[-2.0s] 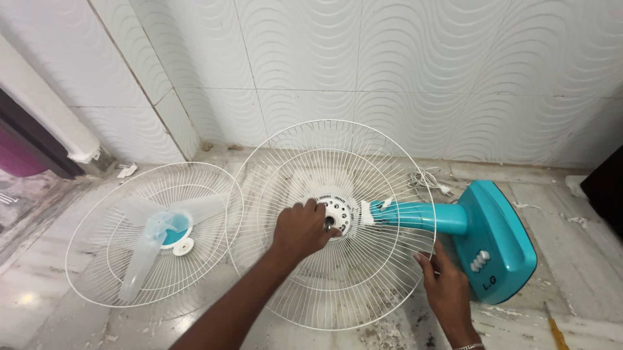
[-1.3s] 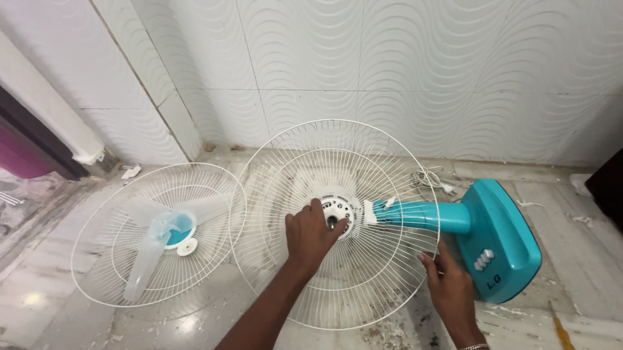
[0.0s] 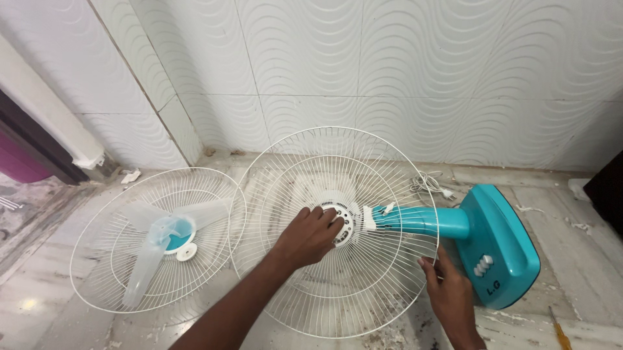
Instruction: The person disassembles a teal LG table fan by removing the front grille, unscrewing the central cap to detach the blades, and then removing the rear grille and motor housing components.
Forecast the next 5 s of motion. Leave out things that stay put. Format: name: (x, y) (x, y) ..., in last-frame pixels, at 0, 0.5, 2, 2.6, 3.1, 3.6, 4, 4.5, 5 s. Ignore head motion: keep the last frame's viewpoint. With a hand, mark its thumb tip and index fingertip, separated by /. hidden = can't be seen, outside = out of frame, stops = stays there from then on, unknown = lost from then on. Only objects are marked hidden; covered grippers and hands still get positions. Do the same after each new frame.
white plastic ring nut: (331, 227) (326, 235) (327, 240) (326, 243) (310, 257) (301, 252) (313, 258) (316, 261) (314, 255)
white wire rear fan grille: (334, 228) (328, 238) (334, 239) stops
left hand: (333, 242)/(337, 223) (341, 241)/(323, 230) (335, 252)/(324, 232) (329, 260)/(320, 237) (315, 273)/(303, 250) (305, 262)/(292, 251) (317, 267)/(303, 253) (319, 271)/(308, 255) (317, 263)/(310, 249)
right hand: (422, 263)/(434, 239) (420, 261)/(431, 245) (420, 267)/(442, 238) (425, 273)/(435, 250) (425, 274)/(436, 251) (420, 274)/(446, 254) (427, 271)/(430, 259) (427, 265)/(434, 256) (417, 270)/(442, 249)

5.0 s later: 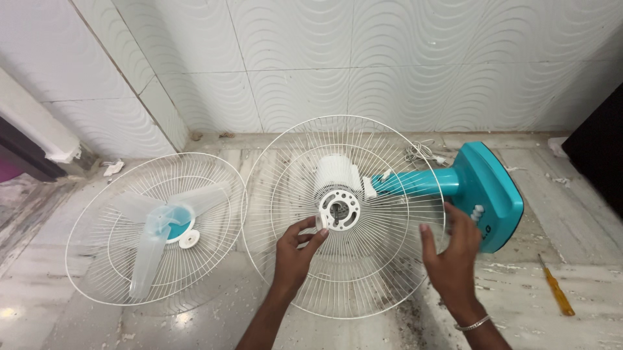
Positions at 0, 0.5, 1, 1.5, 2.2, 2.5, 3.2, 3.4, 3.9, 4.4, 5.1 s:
white plastic ring nut: (320, 225) (349, 219) (363, 234) (378, 233) (405, 221) (440, 210) (606, 237) outside outside (621, 312) (606, 299)
left hand: (325, 232)/(316, 220) (354, 234)/(342, 209) (367, 252)/(357, 223) (344, 238)/(336, 216) (328, 234)/(323, 216) (327, 234)/(322, 216) (325, 235)/(320, 216) (326, 236)/(321, 217) (321, 235)/(315, 216) stops
right hand: (423, 227)/(445, 206) (376, 229)/(373, 209) (373, 243)/(368, 218) (383, 242)/(384, 220) (398, 239)/(415, 205) (428, 224)/(453, 195) (583, 245)/outside outside (610, 305)/outside (601, 315)/outside (588, 301)/outside

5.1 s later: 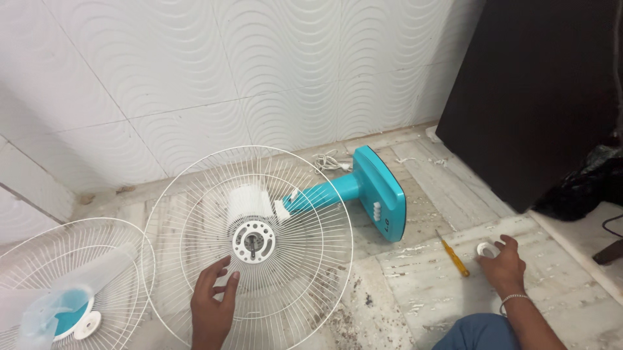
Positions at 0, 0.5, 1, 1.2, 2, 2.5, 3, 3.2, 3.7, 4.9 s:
left hand: (236, 275)/(228, 258) (233, 275)/(225, 258) (191, 283)/(176, 266) (175, 288)/(151, 271) (196, 284)/(156, 268) (178, 286)/(149, 284) (161, 288)/(158, 279) (166, 286)/(148, 274) (152, 280)/(137, 262) (139, 286)/(126, 269)
right hand: (477, 257)/(504, 236) (471, 238)/(491, 221) (413, 201)/(422, 179) (379, 198)/(384, 179) (320, 236)/(332, 202) (331, 244)/(342, 220) (369, 217)/(384, 197) (379, 218)/(400, 184) (375, 218)/(399, 183) (365, 223)/(387, 190)

